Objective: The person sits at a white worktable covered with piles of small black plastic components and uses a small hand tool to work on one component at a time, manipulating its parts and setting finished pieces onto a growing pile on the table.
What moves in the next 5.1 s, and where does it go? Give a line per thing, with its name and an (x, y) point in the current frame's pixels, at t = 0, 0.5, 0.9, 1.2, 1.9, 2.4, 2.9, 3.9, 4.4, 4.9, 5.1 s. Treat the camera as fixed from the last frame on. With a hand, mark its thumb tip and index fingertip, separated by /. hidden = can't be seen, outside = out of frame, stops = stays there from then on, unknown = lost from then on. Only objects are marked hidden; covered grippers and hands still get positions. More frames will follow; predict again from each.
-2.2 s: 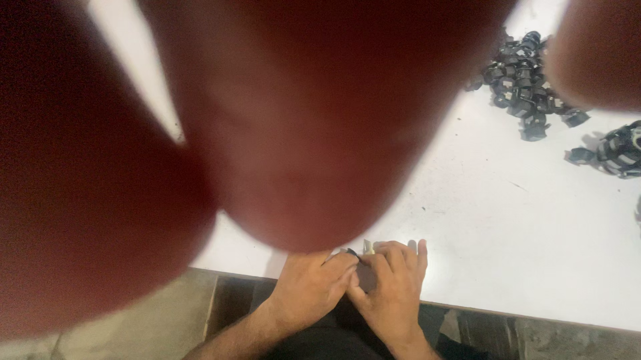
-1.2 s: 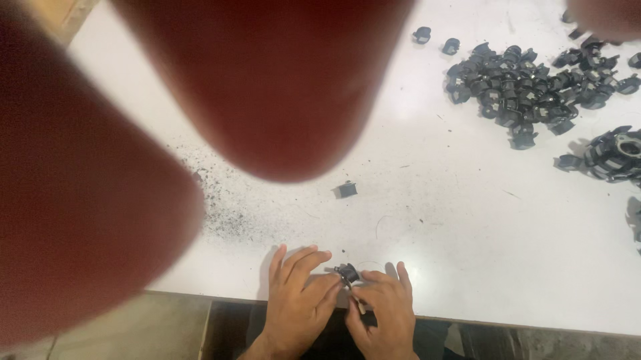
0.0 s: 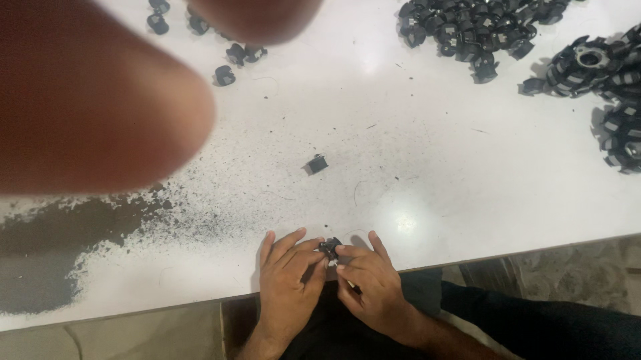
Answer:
small knife with cream handle: (344, 273) (340, 264) (364, 237) (353, 229) (354, 232) (354, 233) (352, 235) (353, 270) (481, 249) outside (436, 191)
small black plastic coil bobbin: (330, 248) (331, 246) (334, 242) (339, 241) (336, 247) (337, 249) (335, 251) (342, 246) (347, 215) (542, 117) (542, 117)
left hand: (323, 262)/(322, 258) (321, 262)/(323, 255) (321, 252)/(316, 237) (329, 248)/(328, 242) (322, 262)/(321, 255) (323, 263)/(323, 256) (321, 257)/(317, 246) (329, 261)/(322, 258) unknown
right hand: (341, 277)/(342, 271) (339, 270)/(339, 264) (365, 261)/(362, 246) (340, 260)/(348, 238) (342, 263)/(350, 243) (343, 265)/(351, 244) (341, 267)/(349, 247) (351, 272)/(351, 265) (364, 198)/(369, 183) outside (450, 204)/(452, 199)

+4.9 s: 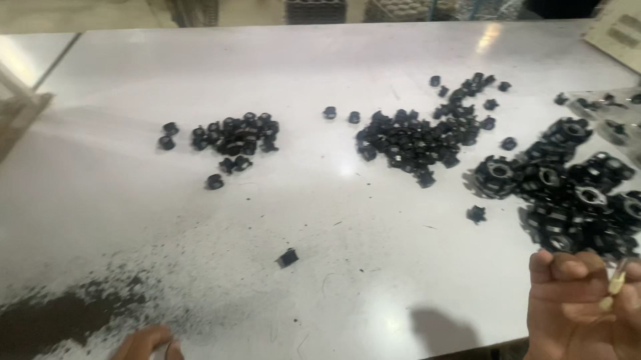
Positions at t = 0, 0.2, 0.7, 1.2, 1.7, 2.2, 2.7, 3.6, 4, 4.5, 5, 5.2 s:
small knife with cream handle: (614, 286) (400, 281) (331, 304) (330, 317) (322, 334) (335, 330) outside outside outside outside outside outside
small black plastic coil bobbin: (287, 258) (287, 258) (294, 295) outside (308, 345) (317, 342) (312, 344) stops
right hand: (590, 286)/(592, 286) (415, 294)/(415, 288) (332, 295)/(335, 301) (326, 357)/(325, 328) outside/(324, 344) outside/(332, 339) outside outside outside outside outside outside

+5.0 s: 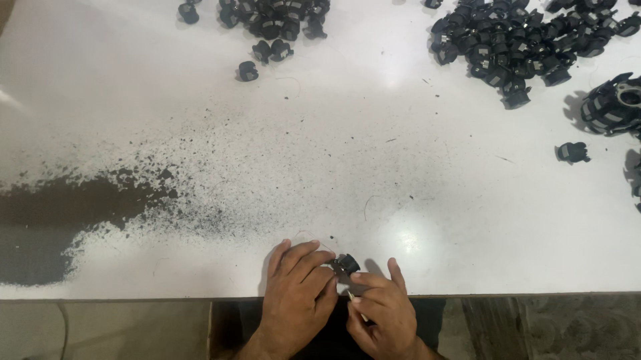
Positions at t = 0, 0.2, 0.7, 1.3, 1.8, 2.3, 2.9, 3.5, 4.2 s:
small knife with cream handle: (356, 304) (358, 299) (358, 280) (356, 250) (359, 252) (359, 252) (362, 254) (364, 252) (364, 297)
right hand: (351, 297)/(357, 295) (353, 293)/(357, 292) (361, 287)/(360, 282) (349, 284)/(352, 259) (347, 285)/(355, 262) (346, 288)/(355, 264) (351, 289)/(357, 266) (353, 287)/(359, 263) (360, 298)/(366, 293)

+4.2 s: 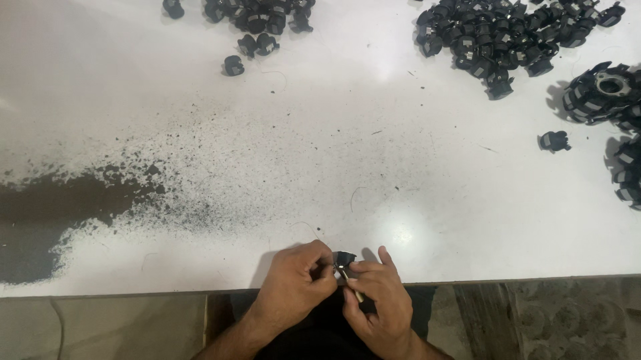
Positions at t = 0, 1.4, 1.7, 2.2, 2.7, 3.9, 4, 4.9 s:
small knife with cream handle: (353, 287) hidden (493, 190) (424, 208) outside (292, 106) (335, 105) (344, 237)
small black plastic coil bobbin: (344, 261) (380, 221) (473, 81) stops
small pile of black plastic bobbins: (259, 17) (259, 17) (259, 17) outside (259, 0) (280, 172) (281, 170) (269, 165)
left hand: (331, 270)/(327, 266) (361, 260)/(358, 243) (311, 152)/(295, 123) (309, 44)/(286, 6) outside (260, 160)/(247, 128) (276, 196)/(260, 162) (316, 269)/(317, 243)
right hand: (349, 288)/(354, 282) (396, 240)/(397, 233) (496, 201)/(509, 195) (427, 210)/(434, 201) outside (297, 109)/(298, 116) (335, 110)/(332, 118) (331, 275)/(335, 247)

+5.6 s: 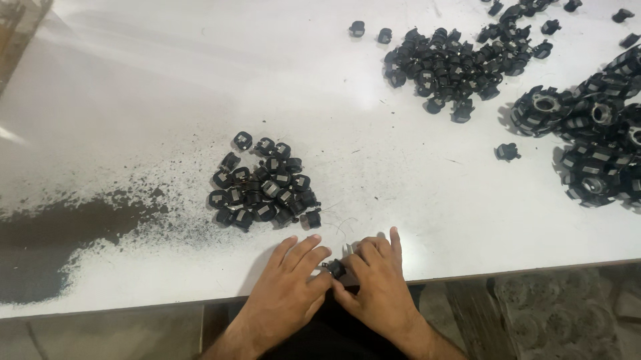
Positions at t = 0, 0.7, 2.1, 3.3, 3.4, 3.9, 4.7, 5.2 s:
small knife with cream handle: (350, 251) (359, 279) (344, 297) (340, 300) (339, 297) (345, 250) (344, 263) (347, 261)
left hand: (323, 291)/(324, 278) (326, 288)/(323, 279) (322, 291)/(322, 282) (320, 289)/(319, 282) (318, 289)/(318, 282) (323, 280)/(323, 261) (320, 294)/(321, 285) (316, 282)/(315, 278)
right hand: (337, 287)/(344, 262) (358, 289)/(364, 273) (339, 296)/(342, 289) (335, 298)/(335, 291) (333, 297)/(334, 291) (333, 284)/(338, 255) (331, 295)/(337, 272) (334, 295)/(339, 272)

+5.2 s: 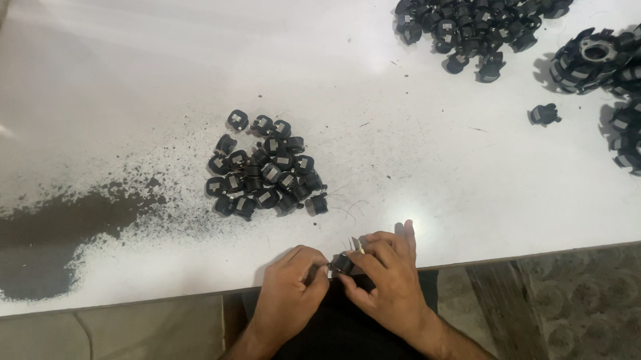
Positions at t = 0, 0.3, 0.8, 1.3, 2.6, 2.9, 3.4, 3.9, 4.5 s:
small knife with cream handle: (358, 245) (359, 246) (358, 286) (390, 243) (354, 240) (365, 269) (353, 281) (353, 286) (349, 290)
small black plastic coil bobbin: (340, 264) (343, 264) (344, 265) (374, 225) (458, 122) stops
small black plastic coil bobbin: (317, 205) (317, 205) (317, 205) (317, 205) (335, 256) (332, 259) stops
left hand: (325, 269)/(323, 266) (328, 270)/(324, 265) (334, 277)/(329, 275) (335, 246)/(318, 235) (325, 293)/(317, 283) (339, 289)/(326, 271) (329, 272)/(324, 263) (335, 275)/(330, 272) (326, 274)/(323, 267)
right hand: (345, 281)/(350, 257) (347, 279)/(353, 254) (353, 289)/(354, 280) (383, 247)/(387, 239) (342, 271)/(350, 253) (361, 275)/(361, 264) (347, 282)/(349, 274) (343, 282)/(345, 274) (343, 289)/(345, 284)

